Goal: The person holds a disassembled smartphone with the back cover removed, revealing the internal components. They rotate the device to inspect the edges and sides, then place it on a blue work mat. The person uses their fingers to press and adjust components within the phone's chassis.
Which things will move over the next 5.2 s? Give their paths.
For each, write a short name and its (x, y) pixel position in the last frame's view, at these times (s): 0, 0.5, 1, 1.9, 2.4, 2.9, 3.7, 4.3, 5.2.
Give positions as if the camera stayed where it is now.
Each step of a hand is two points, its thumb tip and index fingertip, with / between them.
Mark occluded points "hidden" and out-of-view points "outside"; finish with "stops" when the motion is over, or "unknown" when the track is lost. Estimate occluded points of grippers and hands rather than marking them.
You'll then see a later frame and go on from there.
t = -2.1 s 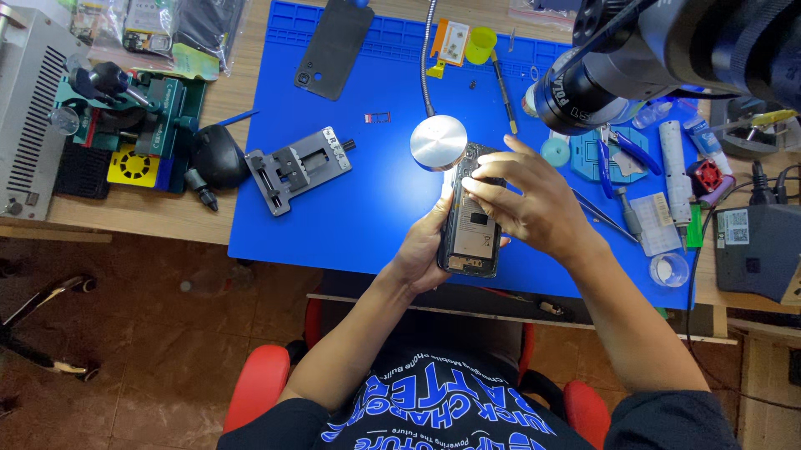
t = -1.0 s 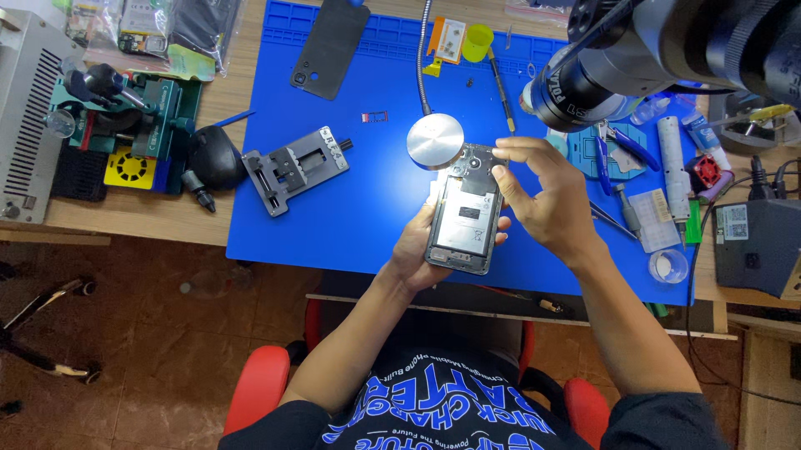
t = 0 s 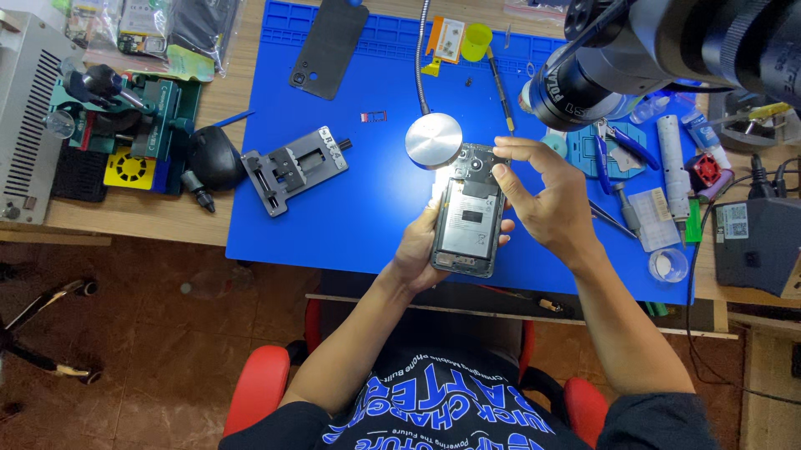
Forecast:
black smartphone with exposed internals: (471, 210) (471, 203) (487, 200) (499, 209) (472, 263) (438, 194) (443, 175) (454, 187) (449, 189)
left hand: (446, 187)/(492, 194) (447, 196)/(480, 186) (469, 202)/(497, 189) (479, 219)/(482, 188) (432, 217)/(468, 247) (433, 204)/(434, 189) (443, 191)/(429, 170) (462, 184)/(462, 170) (465, 177)/(474, 171)
right hand: (498, 171)/(494, 158) (483, 216)/(507, 194) (473, 260)/(508, 213) (490, 261)/(538, 202) (518, 297)/(480, 237) (501, 212)/(502, 178) (487, 193)/(490, 169) (493, 191)/(498, 164) (495, 191)/(497, 167)

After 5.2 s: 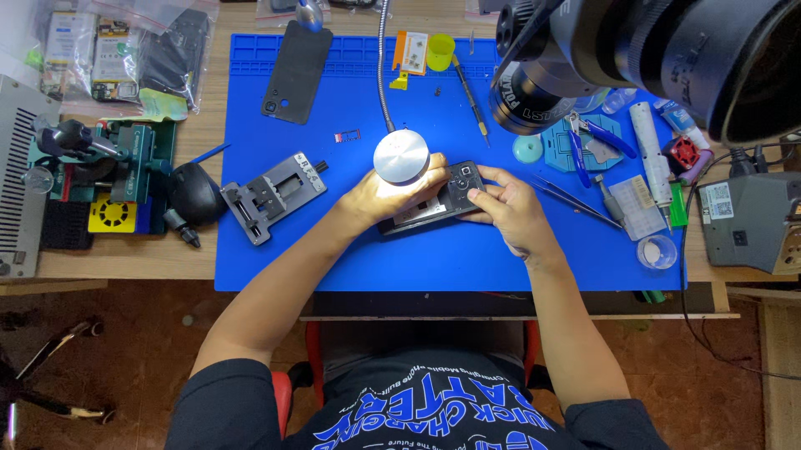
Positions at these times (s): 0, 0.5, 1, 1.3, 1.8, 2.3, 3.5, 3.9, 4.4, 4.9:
left hand: (442, 186)/(451, 180) (445, 195)/(449, 176) (448, 216)/(465, 177) (446, 196)/(455, 176) (439, 200)/(446, 188) (437, 200)/(445, 192) (443, 198)/(453, 185) stops
right hand: (472, 198)/(472, 174) (470, 197)/(470, 169) (476, 185)/(473, 153) (458, 182)/(467, 153) (451, 181)/(457, 173) (450, 176)/(459, 177) (449, 174)/(450, 164) (450, 175)/(451, 169) (448, 167)/(453, 168) (444, 172)/(449, 167)

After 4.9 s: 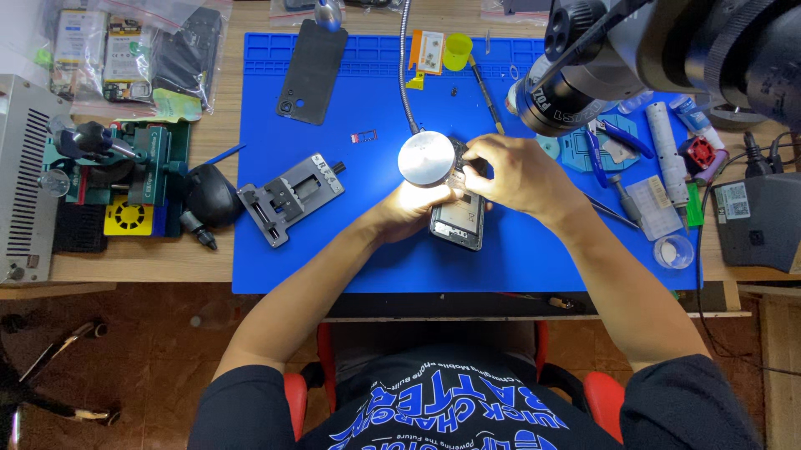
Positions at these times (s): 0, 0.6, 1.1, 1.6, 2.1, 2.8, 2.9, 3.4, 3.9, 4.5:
left hand: (469, 201)/(482, 180) (473, 203)/(484, 182) (470, 205)/(485, 182) (456, 196)/(467, 178) (456, 179)/(438, 157) (449, 172)/(441, 172) (449, 172)/(443, 171) (454, 170)/(448, 168) (456, 174)/(449, 167) (445, 176)/(438, 159)
right hand: (466, 172)/(472, 167) (466, 172)/(471, 166) (468, 173)/(458, 138) (466, 171)/(456, 149) (455, 173)/(457, 154) (455, 171)/(461, 157) (455, 173)/(461, 157) (456, 174)/(462, 158) (455, 168)/(456, 146) (457, 171)/(460, 146)

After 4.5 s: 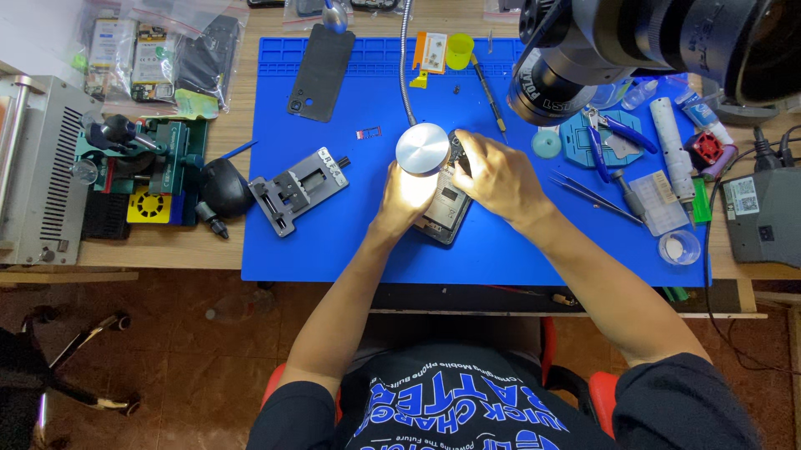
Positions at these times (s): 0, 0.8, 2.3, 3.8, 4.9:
left hand: (443, 170)/(437, 154) (468, 177)/(454, 150) (462, 167)/(446, 148) (462, 171)/(450, 147) (420, 173)/(415, 149)
right hand: (454, 164)/(456, 140) (464, 164)/(465, 134) (463, 166)/(464, 141) (464, 164)/(469, 134) (468, 189)/(465, 166)

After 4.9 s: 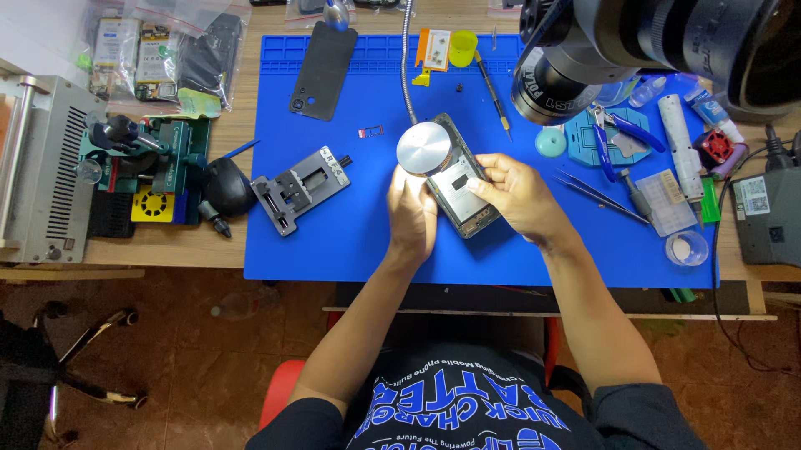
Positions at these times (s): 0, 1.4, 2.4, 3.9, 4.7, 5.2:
black smartphone with exposed internals: (456, 176) (439, 193) stops
left hand: (421, 172)/(416, 148) (434, 188)/(426, 151) (412, 192)/(421, 187) (431, 198)/(433, 191) (421, 202)/(431, 197) (418, 192)/(425, 190)
right hand: (470, 188)/(467, 165) (460, 184)/(456, 170) (436, 209)/(444, 208) stops

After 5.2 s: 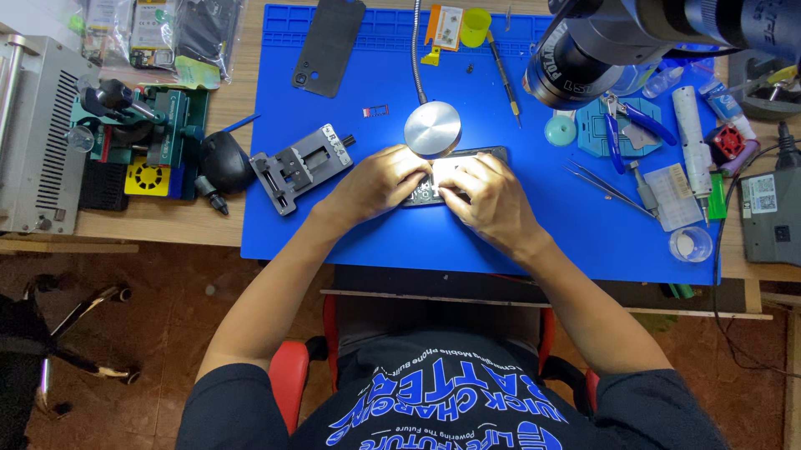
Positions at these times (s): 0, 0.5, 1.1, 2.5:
left hand: (422, 177)/(430, 176) (425, 196)/(433, 182) (419, 209)/(445, 189) (427, 220)/(430, 192)

